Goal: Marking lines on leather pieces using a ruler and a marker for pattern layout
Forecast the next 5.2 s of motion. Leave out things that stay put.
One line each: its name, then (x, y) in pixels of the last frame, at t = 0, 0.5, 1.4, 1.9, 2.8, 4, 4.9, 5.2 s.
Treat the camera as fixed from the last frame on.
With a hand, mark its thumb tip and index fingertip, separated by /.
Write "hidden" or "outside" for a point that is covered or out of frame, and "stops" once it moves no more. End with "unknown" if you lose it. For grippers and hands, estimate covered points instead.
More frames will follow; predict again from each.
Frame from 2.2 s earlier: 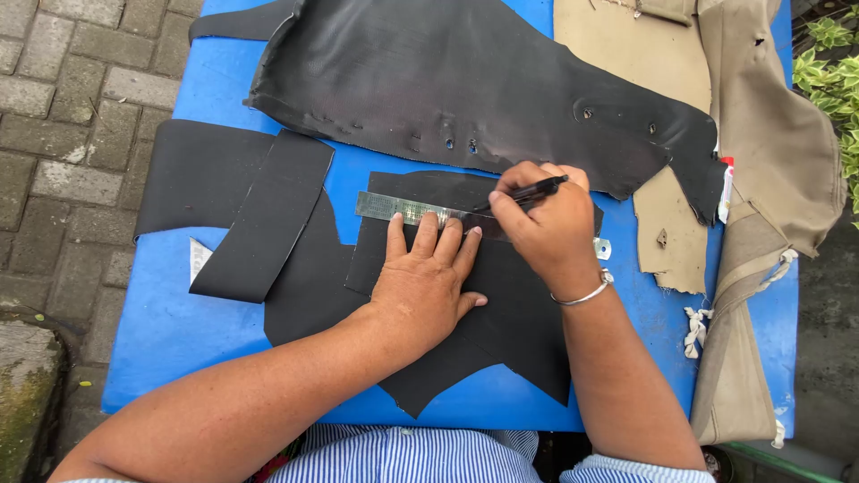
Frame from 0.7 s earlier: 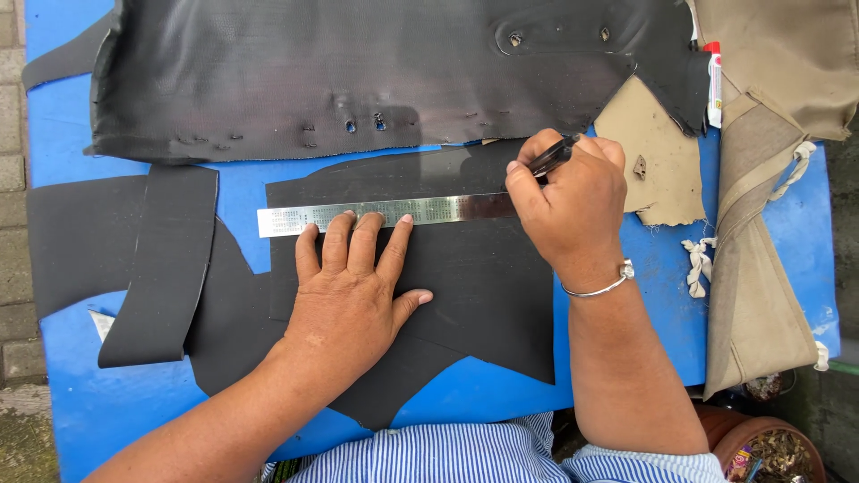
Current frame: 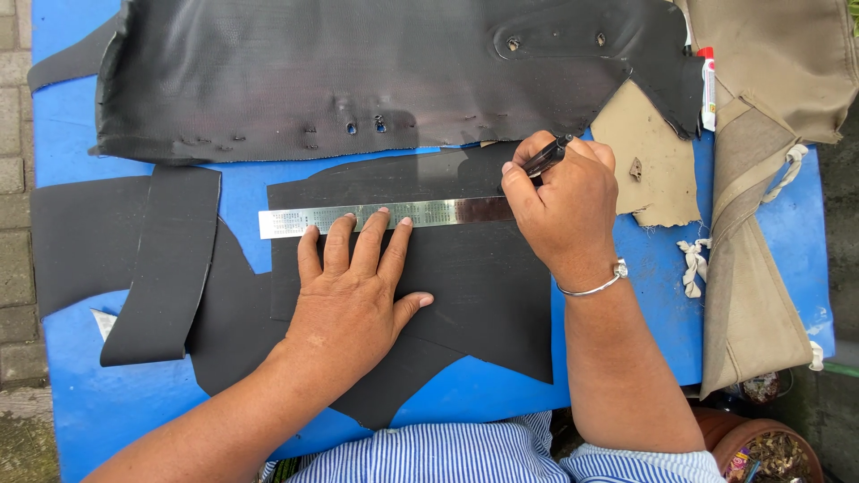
black pen: (545, 158) (541, 162) (517, 179) (507, 178) (467, 186) (502, 178) (512, 177) (470, 201)
right hand: (515, 166)/(518, 180) (512, 169)/(517, 182) (488, 180)/(493, 193) (478, 179)/(481, 191) (427, 187)/(430, 191) (469, 180)/(471, 189) (484, 179)/(485, 190) (434, 204)/(434, 204)

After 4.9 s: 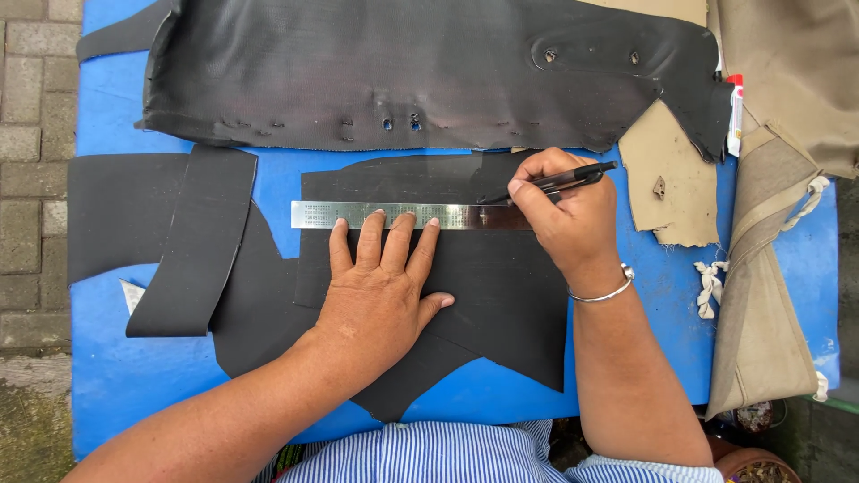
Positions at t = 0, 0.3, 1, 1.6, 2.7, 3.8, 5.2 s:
black pen: (548, 184) (505, 205) (544, 189) (497, 207) (509, 206) (566, 187) (570, 181)
right hand: (519, 184)/(519, 195) (469, 204)/(468, 204) (511, 193)/(507, 195) (466, 208)/(454, 199) (473, 203)/(466, 200) (537, 188)/(523, 197) (552, 185)/(548, 199)

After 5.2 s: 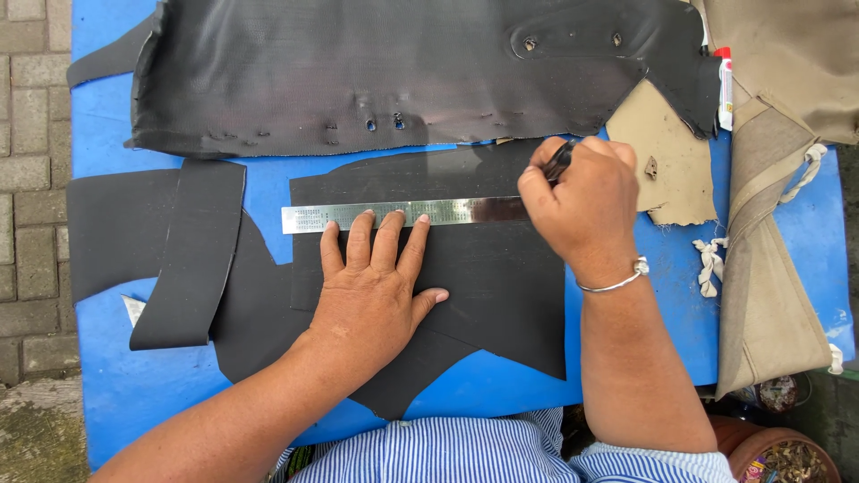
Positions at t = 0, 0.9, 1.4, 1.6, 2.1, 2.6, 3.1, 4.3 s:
black pen: (556, 164) (447, 219) (434, 200) (415, 197) (359, 176) (368, 173) (386, 169) (479, 187)
right hand: (538, 169)/(536, 183) (414, 211)/(415, 205) (402, 206)/(395, 190) (377, 203)/(376, 185) (319, 189)/(321, 181) (328, 186)/(333, 182) (356, 175)/(364, 184) (446, 184)/(449, 195)

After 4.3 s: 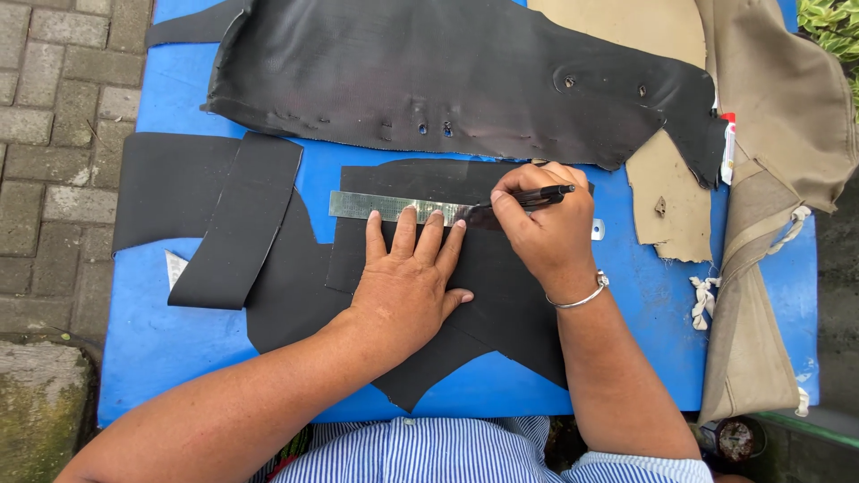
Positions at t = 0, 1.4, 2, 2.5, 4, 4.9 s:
black pen: (529, 197) (559, 206) (584, 199) (588, 198) (531, 218) (546, 216)
right hand: (498, 190)/(500, 200) (533, 197)/(536, 208) (562, 195)/(557, 207) (557, 193)/(555, 204) (495, 206)/(495, 206) (515, 202)/(516, 205)

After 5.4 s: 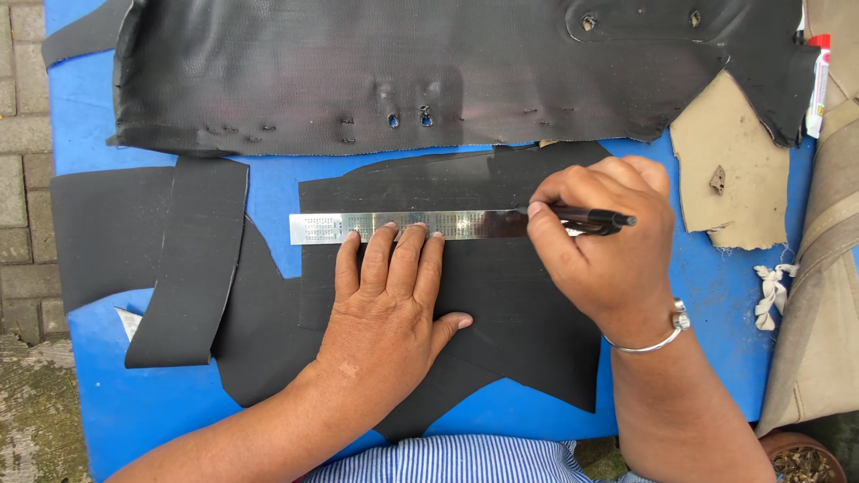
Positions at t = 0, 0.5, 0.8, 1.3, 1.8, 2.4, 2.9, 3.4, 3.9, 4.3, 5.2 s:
black pen: (580, 217) (603, 203) (633, 183) (634, 185) (640, 185) (669, 173) (642, 182) (635, 174) (611, 178) (517, 232) (443, 218)
left hand: (473, 317)/(436, 235) (473, 317)/(436, 235) (472, 317)/(439, 233) (471, 318)/(442, 235) (472, 317)/(443, 235) (473, 315)/(453, 235) (475, 314)/(453, 236) (470, 318)/(449, 239) (465, 321)/(437, 240) stops
right hand: (541, 205)/(541, 218) (579, 196)/(577, 212) (607, 187)/(596, 203) (612, 186)/(602, 204) (601, 188)/(593, 199) (638, 178)/(628, 194) (608, 183)/(601, 198) (605, 184)/(592, 200) (568, 192)/(576, 196) (470, 228)/(469, 230) (396, 215)/(399, 215)

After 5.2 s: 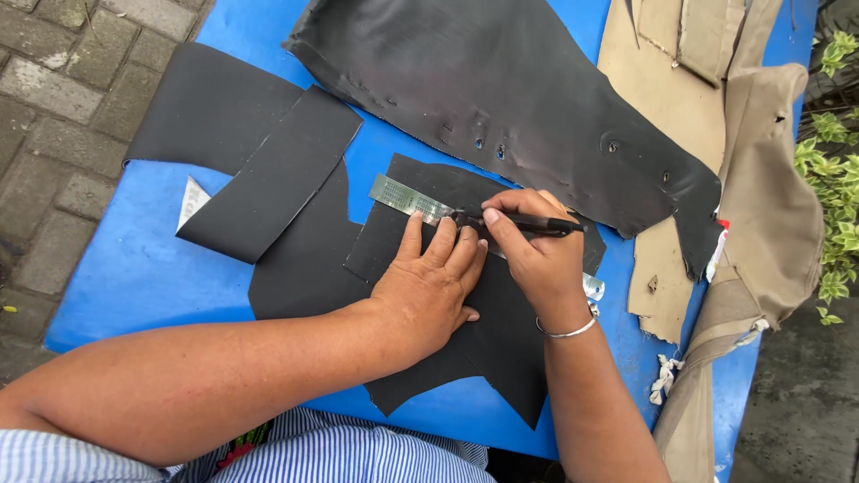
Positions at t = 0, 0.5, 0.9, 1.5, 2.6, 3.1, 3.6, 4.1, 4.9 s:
black pen: (523, 223) (466, 158) (467, 161) (473, 165) (564, 255) (568, 258) (539, 254) (484, 193) (486, 145)
folded black leather strip: (250, 157) (250, 157) (250, 157) (250, 157) (301, 196) (324, 168) (320, 176) (319, 167) (318, 183)
left hand: (472, 313)/(479, 248) (470, 310)/(475, 250) (468, 310)/(471, 251) (468, 313)/(474, 249) (336, 232)/(363, 187) (341, 241)/(334, 176) (337, 242)/(342, 193) (399, 270)/(379, 197) (309, 66)/(321, 71)
right hand: (489, 207)/(487, 209) (428, 158)/(426, 165) (433, 159)/(431, 168) (443, 165)/(440, 172) (547, 246)/(539, 244) (545, 248)/(538, 248) (524, 246)/(523, 251) (449, 192)/(452, 188) (499, 174)/(484, 159)

